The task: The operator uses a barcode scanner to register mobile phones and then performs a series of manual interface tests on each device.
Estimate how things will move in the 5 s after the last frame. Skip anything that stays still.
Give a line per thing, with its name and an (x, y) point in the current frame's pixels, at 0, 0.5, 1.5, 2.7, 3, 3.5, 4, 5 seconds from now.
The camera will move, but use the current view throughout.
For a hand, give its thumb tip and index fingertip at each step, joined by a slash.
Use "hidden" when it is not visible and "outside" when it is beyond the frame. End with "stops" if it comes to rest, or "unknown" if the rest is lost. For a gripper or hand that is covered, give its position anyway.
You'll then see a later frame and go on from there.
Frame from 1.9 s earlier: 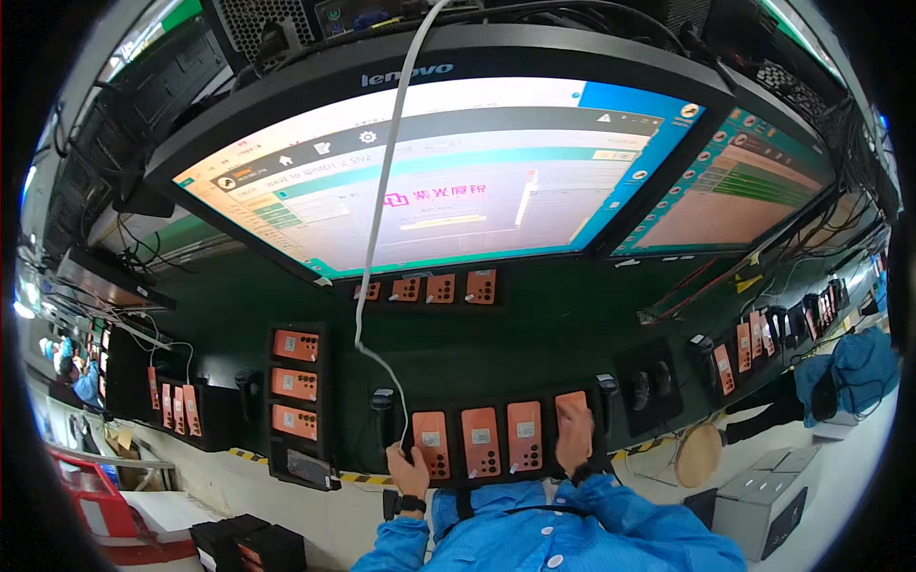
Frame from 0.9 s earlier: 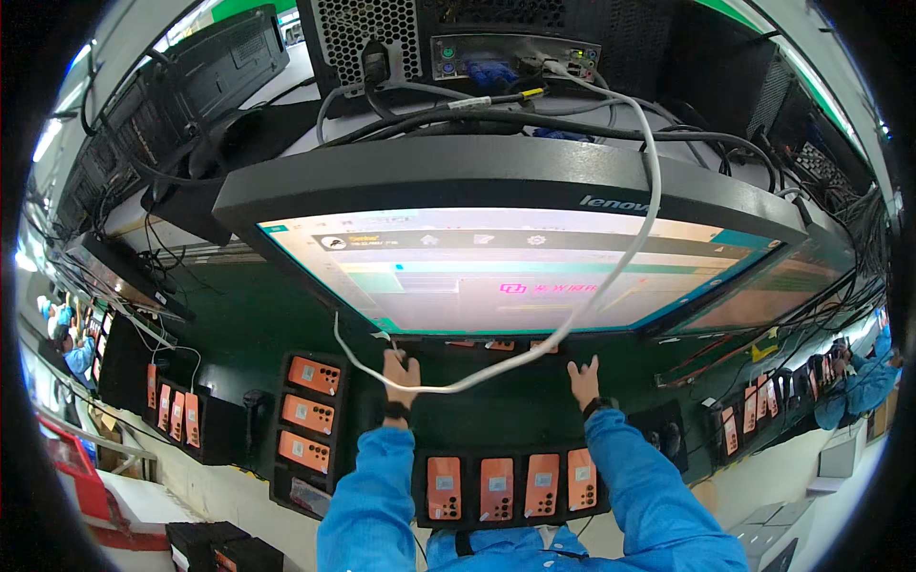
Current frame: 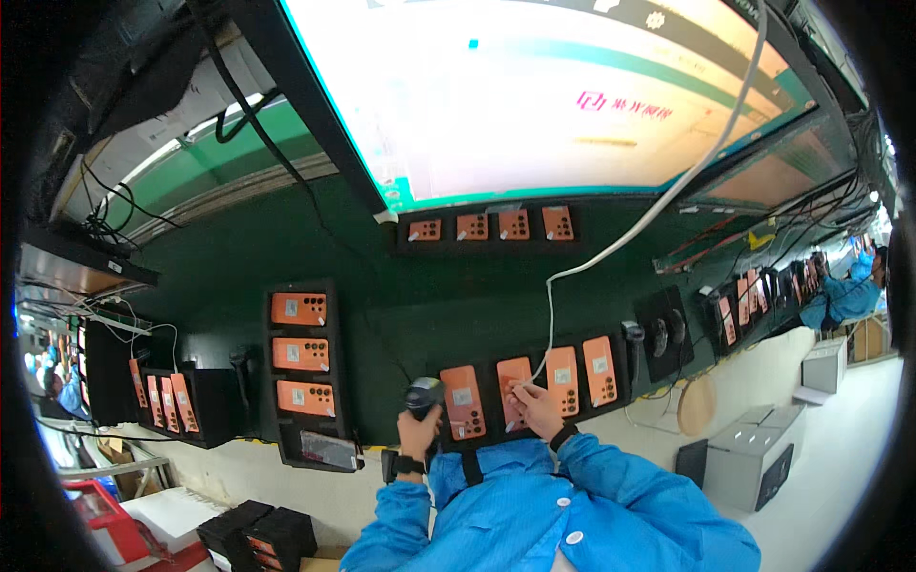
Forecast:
white USB cable: (651, 214) (581, 230) (514, 231) (583, 232) stops
black barcode scanner: (422, 399) (441, 422) (402, 382) stops
orange phone: (462, 402) (462, 402) (474, 419) (466, 392) stops
black barcode scanner: (633, 340) (633, 340) (633, 340) (638, 345) (629, 376) (642, 352) (630, 338) (630, 338)
orange phone: (600, 370) (600, 370) (600, 370) (600, 370) (600, 370) (598, 370) (602, 375) (628, 382)
black USB cable: hidden hidden hidden hidden hidden (635, 269) (663, 260) (665, 317)
left hand: (436, 408)/(430, 414) (452, 429)/(443, 434) (469, 416)/(463, 402) (502, 409)/(492, 394) (544, 401)/(542, 392) (578, 389)/(569, 370) (586, 377)/(574, 362) (609, 383)/(606, 375)
right hand: (517, 389)/(509, 386) (473, 390)/(475, 390) (484, 394)/(478, 394) (621, 367)/(616, 363) (611, 403)/(609, 400) (619, 381)/(619, 378) (628, 286)/(635, 266) (627, 370)/(623, 366)

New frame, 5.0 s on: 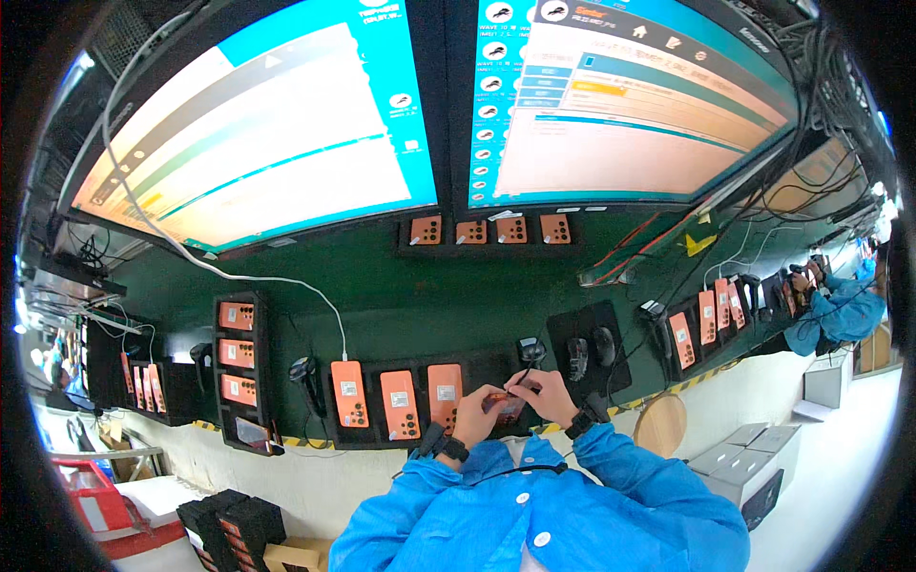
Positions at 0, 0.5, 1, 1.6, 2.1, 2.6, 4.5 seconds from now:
orange phone: (507, 405) (506, 414) (489, 374) (484, 393) (484, 393) (484, 393) hidden
black USB cable: (551, 336) (542, 362) hidden hidden hidden hidden hidden
white USB cable: hidden hidden hidden (119, 275) (119, 275) (119, 275) (143, 291)
left hand: (504, 403)/(502, 394) (503, 412)/(499, 401) (415, 447)/(411, 442) (369, 526)/(372, 526) (335, 526)/(341, 524) (199, 475)/(199, 473) (140, 390)/(142, 388)
right hand: (513, 392)/(512, 386) (512, 406)/(515, 399) (476, 369)/(480, 347) (341, 489)/(339, 480) (244, 498)/(244, 495) (161, 420)/(156, 407) (142, 380)/(147, 379)

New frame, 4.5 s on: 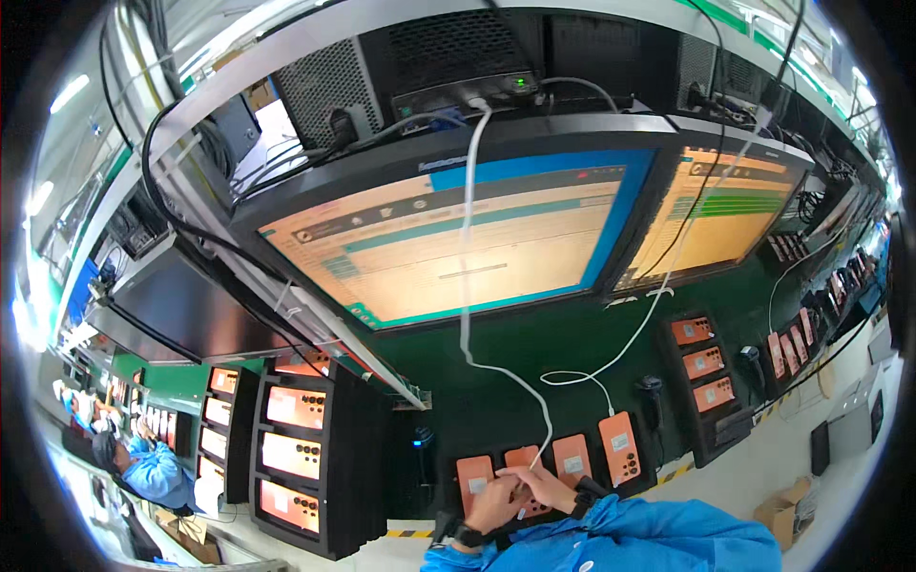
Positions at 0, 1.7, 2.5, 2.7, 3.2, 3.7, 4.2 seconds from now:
white USB cable: (465, 336) (456, 343) (460, 328) (456, 328) (465, 319) (452, 338) (436, 331)
barcode scanner with blue light: (424, 446) (506, 499) (504, 500) (437, 481) (433, 444) (426, 444) (426, 444)
left hand: (515, 489)/(515, 485) (513, 524)/(505, 515) (509, 524)/(499, 512) (455, 503)/(445, 495) (443, 457)/(423, 443) (534, 494)/(531, 485) (537, 492)/(533, 484)
right hand: (521, 470)/(506, 470) (558, 455)/(545, 464) (538, 468)/(532, 470) (528, 472)/(526, 475) (531, 478)/(547, 476) (533, 475)/(531, 472) (539, 477)/(539, 474)

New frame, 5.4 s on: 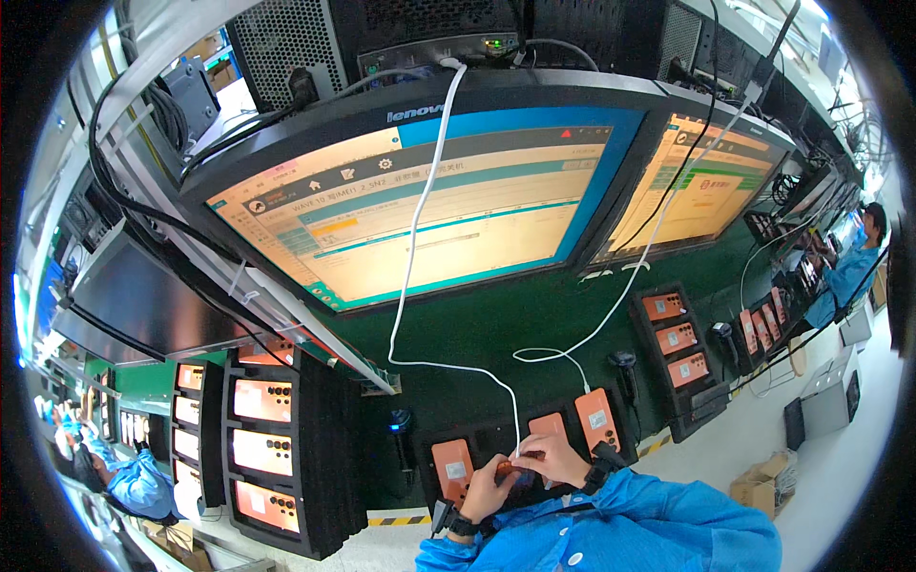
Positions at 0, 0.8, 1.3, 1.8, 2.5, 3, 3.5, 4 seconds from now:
white USB cable: (399, 307) (436, 274) stops
orange phone: (512, 470) (505, 442) stops
white USB cable: (633, 279) (633, 279) (633, 279) (633, 279) (605, 274) (663, 274) (671, 286) (657, 311)
black barcode scanner: (624, 370) (624, 370) (624, 370) (624, 370) (624, 370) (626, 368) (613, 412) (585, 454)
left hand: (517, 473)/(512, 466) (491, 442)/(476, 421) (499, 455)/(481, 431) (497, 453)/(480, 430) (486, 452)/(471, 431) (483, 456)/(468, 435) (489, 456)/(474, 433) (495, 453)/(479, 430)
right hand: (516, 464)/(515, 459) (610, 430)/(625, 411) (608, 434)/(624, 416) (608, 432)/(623, 414) (566, 388)/(566, 393) (626, 379)/(631, 376) (615, 431)/(618, 415) (586, 471)/(587, 453)

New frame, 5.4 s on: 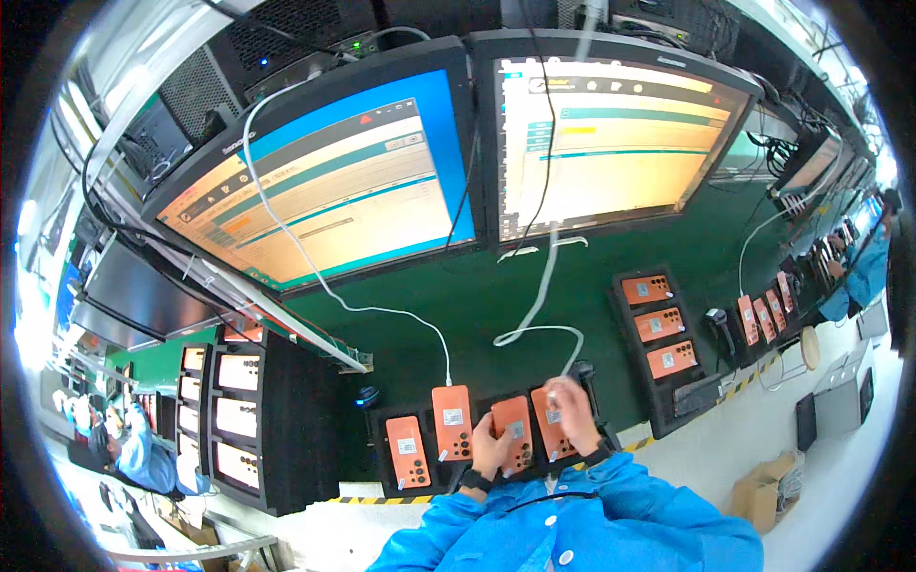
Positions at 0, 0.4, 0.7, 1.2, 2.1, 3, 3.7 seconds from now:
white USB cable: (550, 265) (559, 268) (562, 276) (523, 254) (501, 286) stops
orange phone: (512, 433) (515, 445) (517, 448) (529, 434) (579, 410) stops
left hand: (511, 427)/(504, 416) (520, 448)/(515, 437) (521, 448)/(517, 438) (518, 436)/(515, 432) (638, 494)/(639, 489) (750, 406)/(748, 403) (718, 326)/(706, 309)
right hand: (560, 389)/(552, 394) (525, 426)/(519, 424) (531, 431)/(527, 429) (549, 427)/(544, 420) (585, 562)/(582, 562) (690, 508)/(686, 508) (781, 336)/(776, 336)

